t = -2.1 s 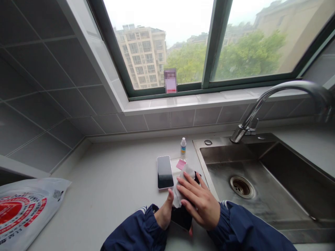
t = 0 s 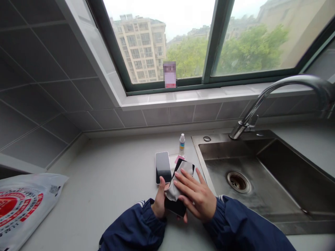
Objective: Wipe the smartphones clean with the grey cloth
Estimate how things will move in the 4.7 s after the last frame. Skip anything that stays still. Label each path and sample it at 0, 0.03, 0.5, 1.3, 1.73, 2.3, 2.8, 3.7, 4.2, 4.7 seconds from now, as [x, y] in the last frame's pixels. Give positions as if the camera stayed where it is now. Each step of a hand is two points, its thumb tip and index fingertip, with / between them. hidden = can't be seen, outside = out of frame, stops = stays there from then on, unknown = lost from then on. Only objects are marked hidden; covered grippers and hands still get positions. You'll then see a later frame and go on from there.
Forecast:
white-backed smartphone with oval camera: [180, 187] [179, 186] [175, 182] [178, 187] [173, 183] [176, 187] [176, 189] [178, 189] [177, 186] [180, 184]
grey cloth: [179, 181] [179, 181] [176, 187] [180, 177] [178, 195] [179, 184] [178, 182] [175, 199] [179, 178] [177, 178]
left hand: [163, 176]/[190, 183] [162, 176]/[190, 183] [160, 176]/[184, 175] [165, 178]/[190, 183] [161, 174]/[182, 174] [164, 175]/[190, 186] [165, 175]/[190, 187] [167, 176]/[189, 181] [167, 178]/[192, 200] unknown
right hand: [183, 195]/[174, 182] [184, 193]/[176, 179] [184, 197]/[176, 181] [188, 186]/[182, 171] [184, 203]/[174, 193] [189, 185]/[180, 176] [188, 186]/[180, 175] [181, 214]/[171, 200] [185, 190]/[178, 174] [186, 192]/[183, 171]

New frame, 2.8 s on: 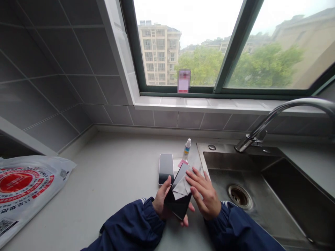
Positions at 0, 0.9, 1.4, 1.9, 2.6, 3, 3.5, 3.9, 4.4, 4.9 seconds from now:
white-backed smartphone with oval camera: [181, 190] [182, 191] [182, 188] [186, 186] [186, 185] [181, 190] [179, 191] [184, 200] [179, 192] [180, 192]
grey cloth: [183, 184] [180, 200] [185, 180] [183, 180] [186, 184] [200, 172] [179, 190] [187, 175] [178, 190] [183, 184]
left hand: [171, 176]/[194, 191] [173, 177]/[194, 185] [172, 179]/[196, 204] unknown
right hand: [193, 189]/[185, 178] [184, 215]/[175, 201] [189, 193]/[184, 177] [191, 195]/[189, 175] [194, 183]/[192, 175] [205, 179]/[202, 173] [176, 219]/[171, 194] [185, 198]/[183, 177] [177, 220]/[170, 197] [183, 204]/[176, 188]

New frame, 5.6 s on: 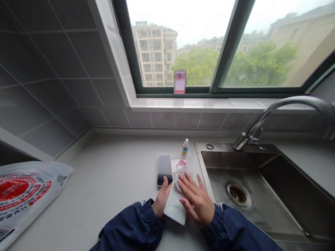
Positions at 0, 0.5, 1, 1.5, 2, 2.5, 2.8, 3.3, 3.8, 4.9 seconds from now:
white-backed smartphone with oval camera: [179, 195] [177, 191] [178, 191] [178, 192] [178, 189] [179, 193] [177, 190] [178, 191] [178, 193] [184, 203]
grey cloth: [183, 178] [174, 207] [188, 179] [187, 180] [180, 197] [189, 175] [183, 191] [182, 192] [185, 187] [186, 179]
left hand: [168, 176]/[187, 176] [162, 175]/[184, 178] [163, 175]/[185, 174] [163, 174]/[185, 174] [165, 172]/[186, 176] [165, 175]/[186, 176] [165, 173]/[185, 176] [166, 174]/[187, 178] [166, 174]/[187, 177] [174, 183]/[193, 185]
right hand: [182, 200]/[177, 183] [178, 225]/[171, 222] [191, 188]/[183, 179] [191, 192]/[183, 183] [186, 211]/[178, 206] [193, 189]/[186, 176] [188, 212]/[179, 196] [189, 214]/[180, 199] [189, 206]/[181, 191] [186, 197]/[183, 176]

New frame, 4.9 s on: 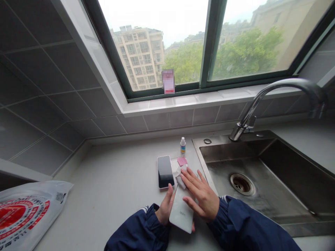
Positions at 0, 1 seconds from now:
white-backed smartphone with oval camera: [184, 202] [177, 193]
grey cloth: [184, 178] [175, 205]
left hand: [172, 184]/[192, 183] [164, 178]/[190, 188]
right hand: [186, 196]/[181, 176] [181, 231]/[169, 214]

